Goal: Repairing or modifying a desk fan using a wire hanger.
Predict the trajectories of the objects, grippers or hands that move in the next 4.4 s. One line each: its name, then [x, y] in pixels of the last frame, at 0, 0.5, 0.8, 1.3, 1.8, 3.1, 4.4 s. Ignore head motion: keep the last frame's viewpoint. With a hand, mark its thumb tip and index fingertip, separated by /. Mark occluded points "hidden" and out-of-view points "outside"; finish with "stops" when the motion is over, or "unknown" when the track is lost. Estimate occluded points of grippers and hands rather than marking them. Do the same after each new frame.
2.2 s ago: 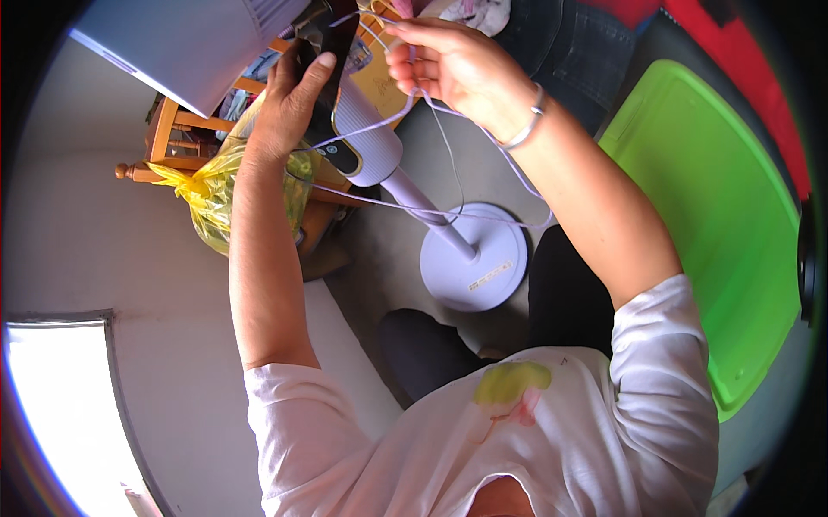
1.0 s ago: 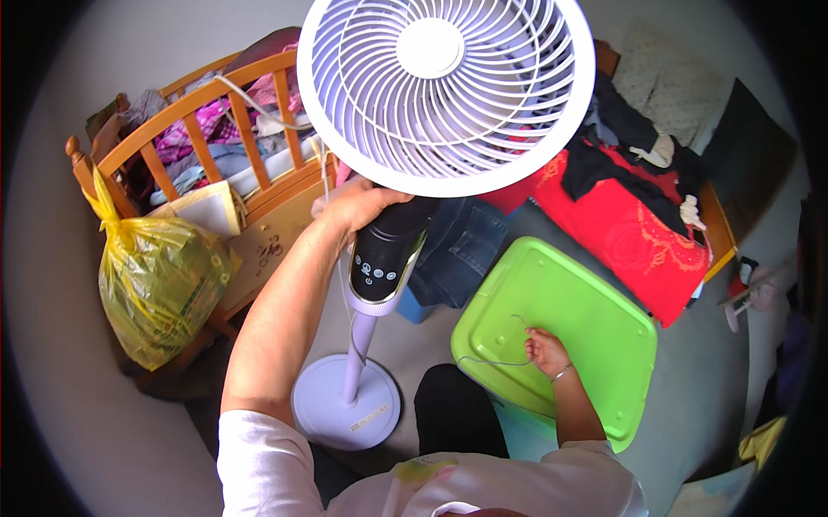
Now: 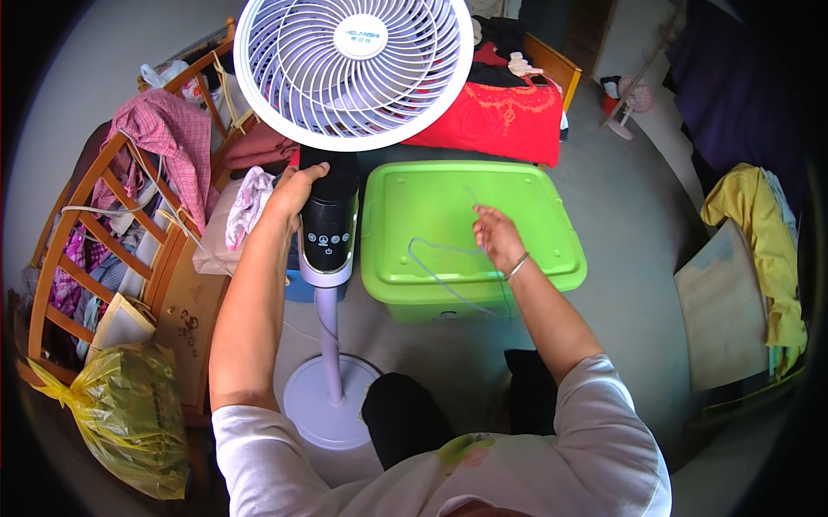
white pedestal fan: [327, 239] [334, 253] [370, 253] [442, 257] [462, 253] [462, 257] [486, 252]
lavender wire hanger: [481, 255] [538, 235] [542, 252] [565, 249] [577, 259] [552, 293] [532, 293]
left hand: [328, 164]/[326, 170] [335, 166]/[326, 171] [376, 167]/[350, 171] [460, 189]/[437, 180] [487, 199]/[464, 188] [487, 200]/[461, 188] [442, 338]/[428, 318]
right hand: [479, 210]/[474, 214] [529, 175]/[514, 173] [541, 207]/[527, 201] [575, 209]/[566, 205] [588, 224]/[589, 221] [557, 236]/[554, 234] [535, 242]/[531, 242]

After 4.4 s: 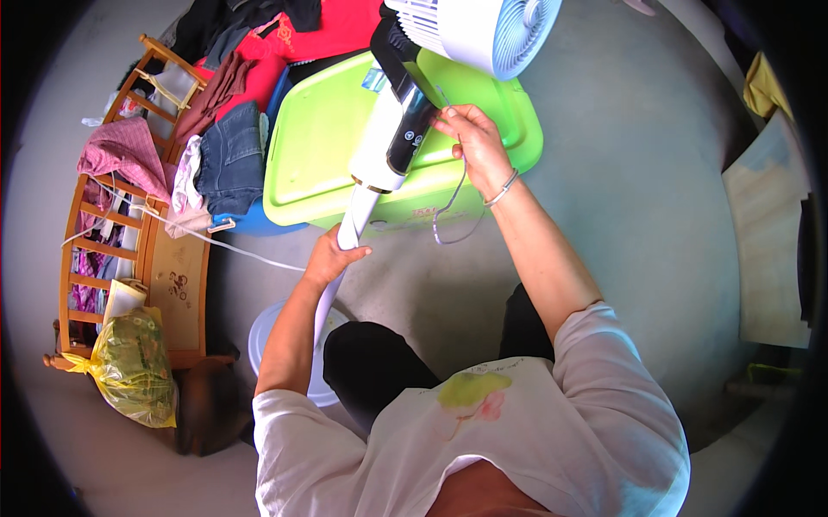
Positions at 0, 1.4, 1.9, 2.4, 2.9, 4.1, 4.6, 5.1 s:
white pedestal fan: [391, 140] [410, 91] [400, 96] [398, 98] [386, 99] [381, 101] stops
lavender wire hanger: [462, 184] [454, 145] [455, 154] [501, 161] [572, 166] [589, 175] [590, 183] [594, 177]
left hand: [370, 252]/[359, 230] [317, 179]/[296, 161] [311, 179]/[302, 154] [325, 178]/[318, 161] [321, 179]/[310, 165] stops
right hand: [447, 110]/[445, 111] [466, 85]/[459, 84] [461, 90]/[461, 90] [497, 91]/[489, 94] [592, 116]/[590, 114] [577, 120]/[579, 120] stops

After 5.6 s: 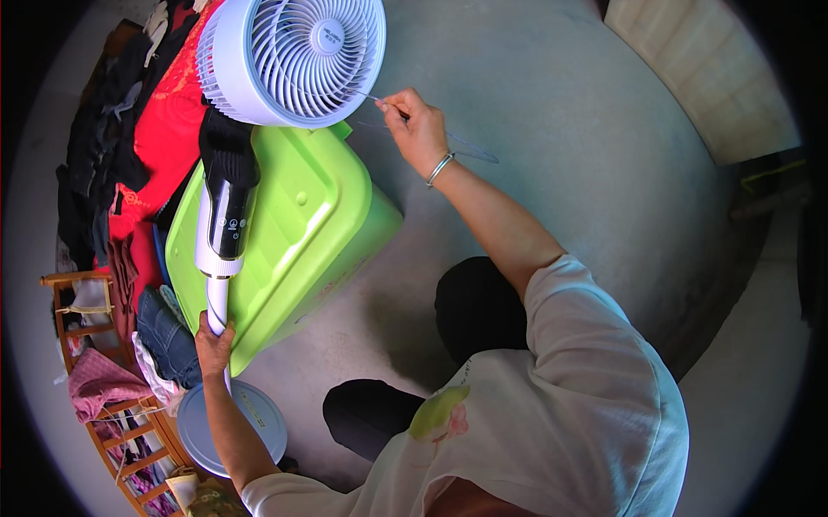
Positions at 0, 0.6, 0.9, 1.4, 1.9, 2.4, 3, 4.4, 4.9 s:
lavender wire hanger: [450, 146] [443, 152] [433, 145] [453, 90] [463, 123] [459, 125] [473, 122] [423, 141] [423, 148]
right hand: [389, 106]/[392, 104] [375, 112]/[379, 108] [364, 103]/[368, 100] [371, 95]/[374, 92] [375, 106]/[367, 102] [369, 102]/[364, 102] [378, 111]/[373, 108] [378, 115]/[372, 111] [384, 119]/[378, 117]

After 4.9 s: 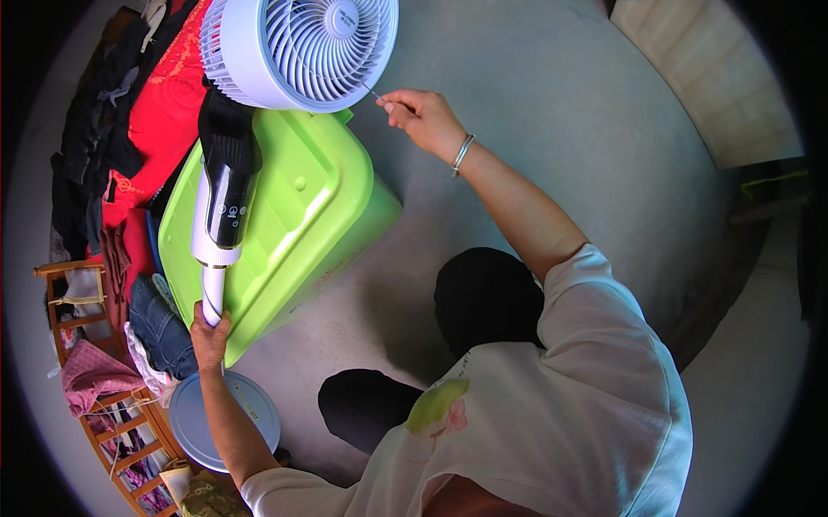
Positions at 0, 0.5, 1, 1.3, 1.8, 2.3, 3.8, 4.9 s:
white pedestal fan: [222, 207] [223, 208] [224, 207] [224, 208] [225, 206] [225, 206] [242, 206] [214, 199]
lavender wire hanger: [427, 136] [437, 126] [475, 108] [473, 78] [489, 81] [494, 94] [471, 33] [515, 131]
right hand: [389, 106]/[382, 103] [398, 99]/[387, 97] [386, 83]/[376, 82] [381, 74]/[372, 78] [388, 74]/[382, 77] [390, 74]/[381, 73] [396, 75]/[390, 77] [437, 76]/[429, 77]

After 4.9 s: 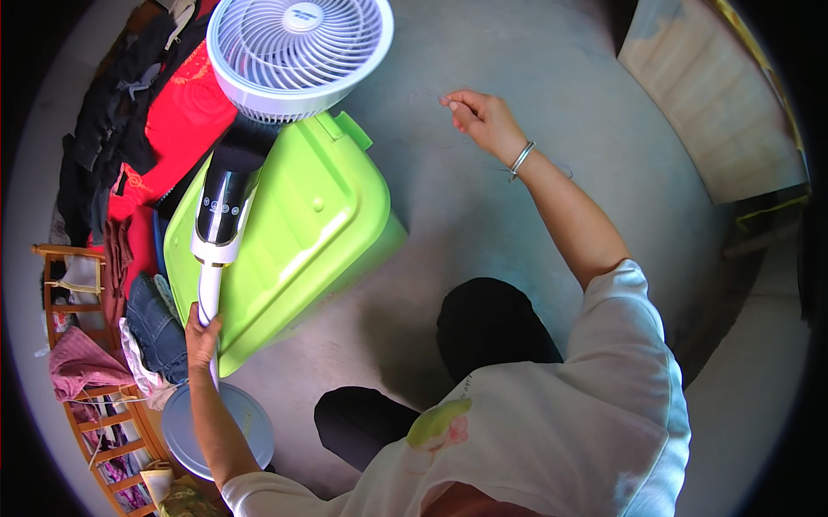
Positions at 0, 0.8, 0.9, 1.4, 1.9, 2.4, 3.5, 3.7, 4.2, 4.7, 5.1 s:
lavender wire hanger: [524, 162] [499, 176] [505, 178] [507, 178] [463, 81] outside outside outside outside [397, 36] [391, 44]
left hand: [219, 314]/[210, 307] [222, 309]/[212, 306] [223, 307]/[210, 304] [222, 305]/[207, 295] [227, 308]/[213, 298] stops
right hand: [453, 105]/[445, 105] [470, 133]/[461, 133] [479, 135]/[469, 135] [489, 136]/[478, 137] [433, 80]/[424, 79] outside [304, 12]/[308, 11] [302, 5]/[309, 5] outside outside [316, 21]/[303, 10]

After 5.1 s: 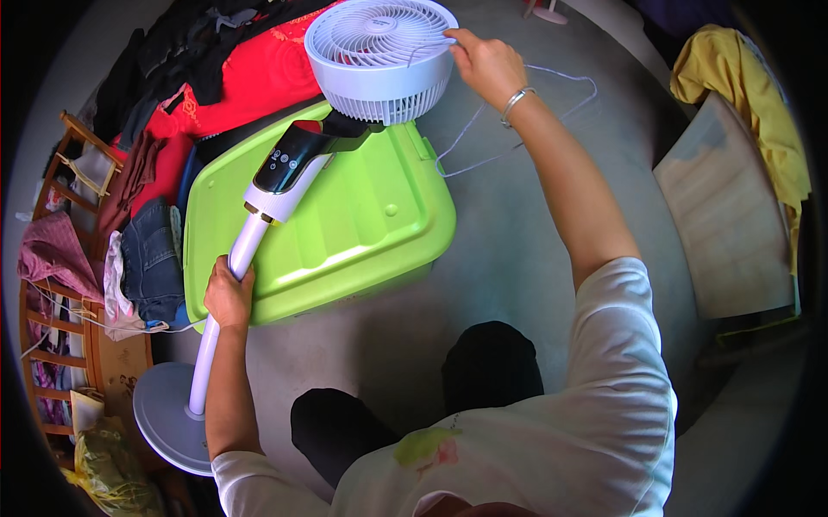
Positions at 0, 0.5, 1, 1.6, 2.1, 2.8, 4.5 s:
white pedestal fan: [287, 168] [289, 169] [285, 171] [278, 187] [287, 172] [311, 156] [290, 176]
lavender wire hanger: [505, 103] [479, 98] [478, 92] [466, 103] [474, 112] [499, 128] [510, 168]
left hand: [247, 270]/[228, 261] [250, 268]/[228, 260] [249, 272]/[228, 265] [249, 287]/[227, 277] [230, 214]/[205, 201] [361, 78]/[318, 71] [277, 96]/[254, 88]
right hand: [456, 54]/[448, 38] [420, 59]/[415, 46] [412, 67]/[414, 53] [406, 77]/[404, 67] [416, 76]/[416, 67] [435, 93]/[436, 78] [453, 162]/[457, 161]

